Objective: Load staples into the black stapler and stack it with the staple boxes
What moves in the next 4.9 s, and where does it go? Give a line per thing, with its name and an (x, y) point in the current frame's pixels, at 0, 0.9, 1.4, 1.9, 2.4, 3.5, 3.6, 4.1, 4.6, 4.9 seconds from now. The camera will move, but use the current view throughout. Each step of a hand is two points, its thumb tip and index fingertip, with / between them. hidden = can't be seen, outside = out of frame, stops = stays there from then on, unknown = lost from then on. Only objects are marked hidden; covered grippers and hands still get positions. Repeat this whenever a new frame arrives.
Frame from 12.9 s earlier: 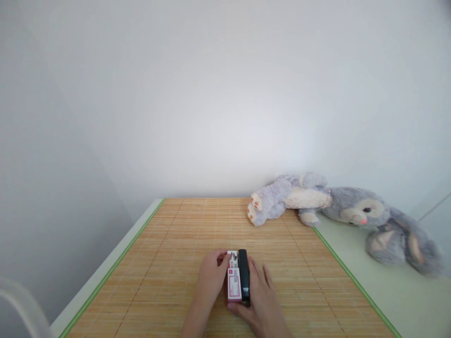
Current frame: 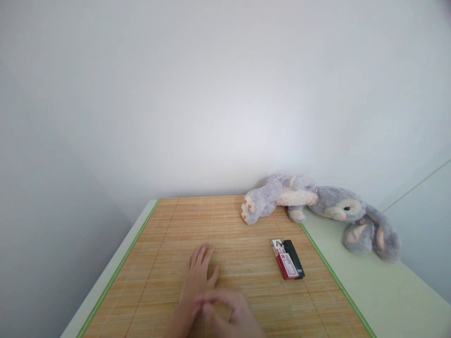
black stapler: (294, 258) (294, 258) (294, 258) (294, 258) (294, 258) (256, 262) (252, 262) (243, 263) (251, 264) (251, 264)
small white box with black picture: (278, 246) (278, 246) (278, 246) (278, 246) (278, 246) (258, 245) (243, 245) (220, 250) (225, 232) (225, 232)
red-bordered staple box: (289, 265) (289, 265) (289, 265) (289, 265) (289, 265) (259, 260) (242, 265) (218, 271) (190, 257) (185, 280)
left hand: (215, 265)/(215, 247) (223, 270)/(222, 246) (223, 270)/(222, 247) (223, 271)/(221, 247) (226, 272)/(221, 248) (265, 269)/(255, 247) (249, 271)/(241, 249) (220, 279)/(217, 258) (192, 265)/(191, 252) (186, 285)/(188, 269)

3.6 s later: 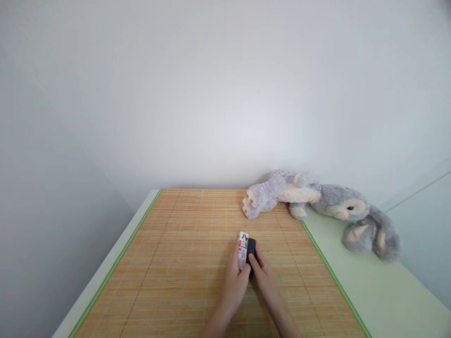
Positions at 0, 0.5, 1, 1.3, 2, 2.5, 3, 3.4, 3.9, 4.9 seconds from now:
black stapler: (252, 255) (243, 256) (251, 257) (251, 257) (248, 259) (226, 252) (237, 249) stops
small white box with black picture: (243, 238) (221, 242) (226, 225) stops
red-bordered staple box: (242, 257) (218, 262) (191, 247) (185, 268) (186, 255) stops
white staple box with grey picture and red corner: hidden hidden (214, 263) (214, 263) (215, 265) (216, 287) (212, 291) (231, 279) (219, 274) (217, 273)
left hand: (249, 263)/(241, 242) (220, 269)/(218, 250) (193, 255)/(192, 242) (187, 273)/(189, 258) (215, 271)/(219, 256) (219, 284)/(218, 259) (210, 301)/(212, 278) (229, 291)/(228, 275) (220, 283)/(214, 256) (219, 283)/(216, 256)
right hand: (252, 255)/(253, 243) (241, 257)/(244, 241) (249, 261)/(250, 245) (249, 260)/(250, 245) (248, 263)/(245, 250) (226, 249)/(226, 244) (259, 268)/(255, 265) (240, 272)/(240, 285) (225, 257)/(225, 253) (218, 252)/(219, 252)

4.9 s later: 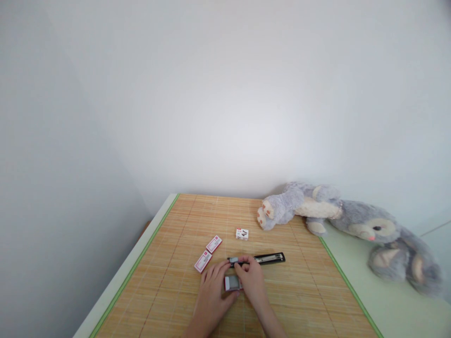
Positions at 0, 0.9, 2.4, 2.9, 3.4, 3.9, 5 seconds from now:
black stapler: (257, 259) (257, 259) (244, 258) (252, 262) (258, 267) (258, 265) (237, 226)
white staple box with grey picture and red corner: (233, 283) (230, 282) (242, 282) (218, 278) (210, 272) (210, 272) (211, 261)
left hand: (235, 293)/(233, 265) (231, 291)/(232, 278) (245, 291)/(241, 268) (220, 281)/(216, 277) (213, 273)/(208, 268) (212, 273)/(208, 260) (211, 263)/(210, 245)
right hand: (236, 260)/(236, 261) (238, 282)/(233, 283) (244, 262)/(243, 254) (252, 265)/(252, 261) (256, 269)/(257, 264) (257, 265)/(257, 260) (238, 229)/(237, 221)

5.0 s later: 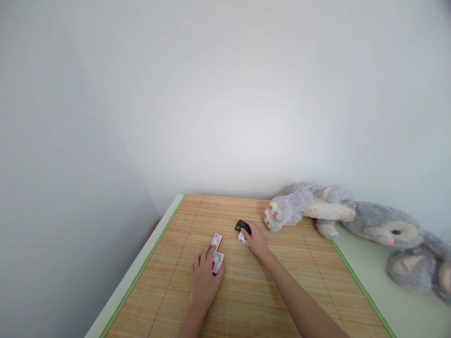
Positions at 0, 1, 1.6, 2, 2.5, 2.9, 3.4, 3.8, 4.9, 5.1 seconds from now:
black stapler: (243, 227) (226, 257) (208, 257) stops
small white box with black picture: (242, 238) (219, 247) (202, 244) stops
red-bordered staple box: (211, 254) hidden (195, 257) (194, 256) (192, 256) (190, 260) stops
red-bordered staple box: (216, 242) (213, 240) (197, 240) stops
white staple box with grey picture and red corner: (218, 262) (216, 262) (198, 261) (198, 260) stops
left hand: (218, 264)/(217, 246) (215, 260)/(213, 248) (197, 258)/(197, 248) (198, 256)/(197, 247) (196, 257)/(194, 245) (214, 271)/(208, 253) (245, 296)/(248, 270) (243, 296)/(248, 269) (248, 298)/(249, 270) (248, 295)/(248, 268)
right hand: (244, 230)/(243, 223) (226, 254)/(225, 249) (208, 276)/(209, 259) (206, 277)/(209, 254) (206, 278)/(210, 254) (246, 275)/(245, 254) (277, 304)/(275, 277) (276, 306)/(276, 278) (269, 298)/(271, 271) (268, 299)/(272, 272)

